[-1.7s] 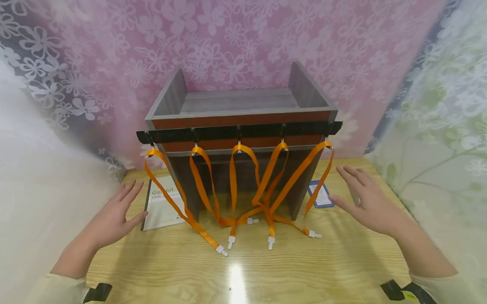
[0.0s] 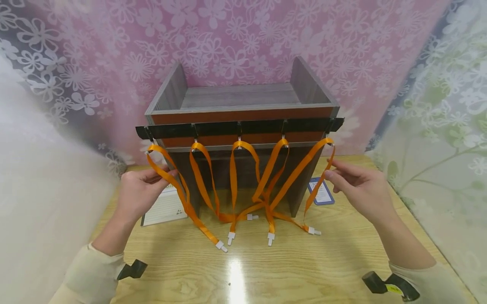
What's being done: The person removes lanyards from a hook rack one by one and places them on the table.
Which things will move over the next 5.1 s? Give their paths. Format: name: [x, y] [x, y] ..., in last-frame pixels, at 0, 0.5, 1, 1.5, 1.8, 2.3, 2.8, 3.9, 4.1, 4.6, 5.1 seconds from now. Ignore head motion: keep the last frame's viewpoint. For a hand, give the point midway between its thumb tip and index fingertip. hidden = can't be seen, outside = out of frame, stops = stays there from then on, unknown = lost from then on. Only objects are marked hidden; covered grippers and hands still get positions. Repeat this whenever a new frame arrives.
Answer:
orange lanyard with white clip: [306, 164] [306, 164] [304, 167] [302, 168] [304, 170] [309, 179] [338, 169] [379, 188] [377, 193] [366, 202] [343, 213]
right hand: [332, 169] [320, 170] [311, 170] [306, 169] [310, 167] [324, 161] [356, 153] [400, 170] [399, 176] [382, 188] [370, 200]

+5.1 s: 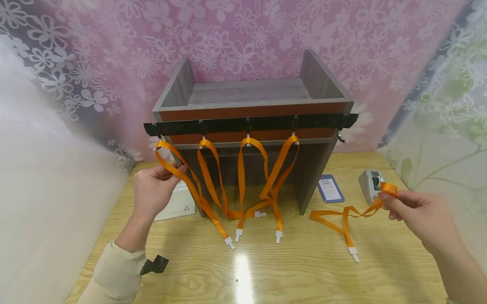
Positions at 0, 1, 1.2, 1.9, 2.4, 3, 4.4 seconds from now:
orange lanyard with white clip: hidden [331, 230] [331, 231] [334, 239] [334, 240] [327, 251] [327, 251]
right hand: [384, 200] [359, 215] [356, 217] [358, 225] [357, 227] [361, 221] [347, 201]

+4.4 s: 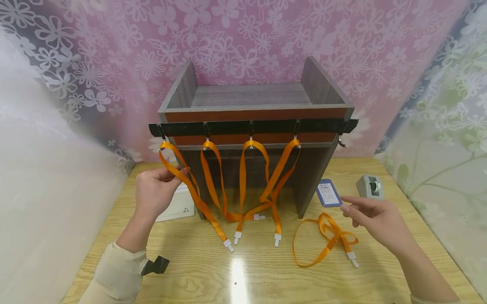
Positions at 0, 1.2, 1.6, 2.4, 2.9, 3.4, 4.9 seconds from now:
orange lanyard with white clip: [274, 187] [274, 187] [274, 187] [276, 185] [275, 183] [281, 182] [312, 209]
right hand: [346, 204] [310, 192] [299, 184] [284, 177] [280, 178] [286, 178] [318, 205]

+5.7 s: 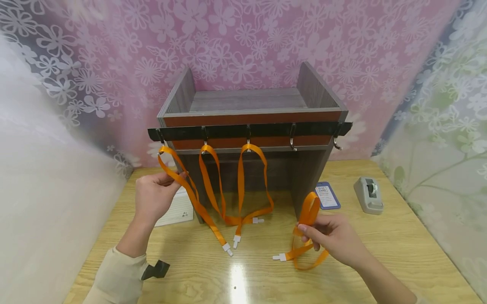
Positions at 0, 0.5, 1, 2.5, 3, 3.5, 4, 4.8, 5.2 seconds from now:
orange lanyard with white clip: [304, 228] [301, 236] [300, 241] [300, 244] [292, 256] stops
right hand: [305, 229] [301, 238] [301, 246] [303, 255] [306, 247] [306, 237] [304, 220] [289, 199] [282, 192]

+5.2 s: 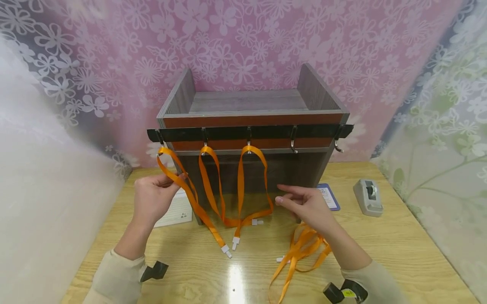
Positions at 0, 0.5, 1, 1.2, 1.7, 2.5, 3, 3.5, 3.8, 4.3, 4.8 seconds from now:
orange lanyard with white clip: [240, 187] [240, 187] [241, 188] [241, 189] [241, 189] [241, 192] [247, 190] [255, 189] [264, 192] [274, 209] [275, 224]
right hand: [282, 194] [272, 190] [264, 189] [260, 189] [249, 192] [245, 197] [252, 198] [262, 198] [271, 202] [283, 218] [284, 231]

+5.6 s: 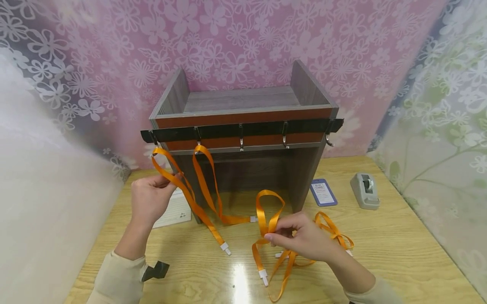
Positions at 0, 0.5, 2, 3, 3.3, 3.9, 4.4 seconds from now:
orange lanyard with white clip: [266, 235] [265, 242] [259, 256] stops
right hand: [275, 241] [276, 249] [275, 263] [276, 244] [273, 236] [264, 222] [259, 207]

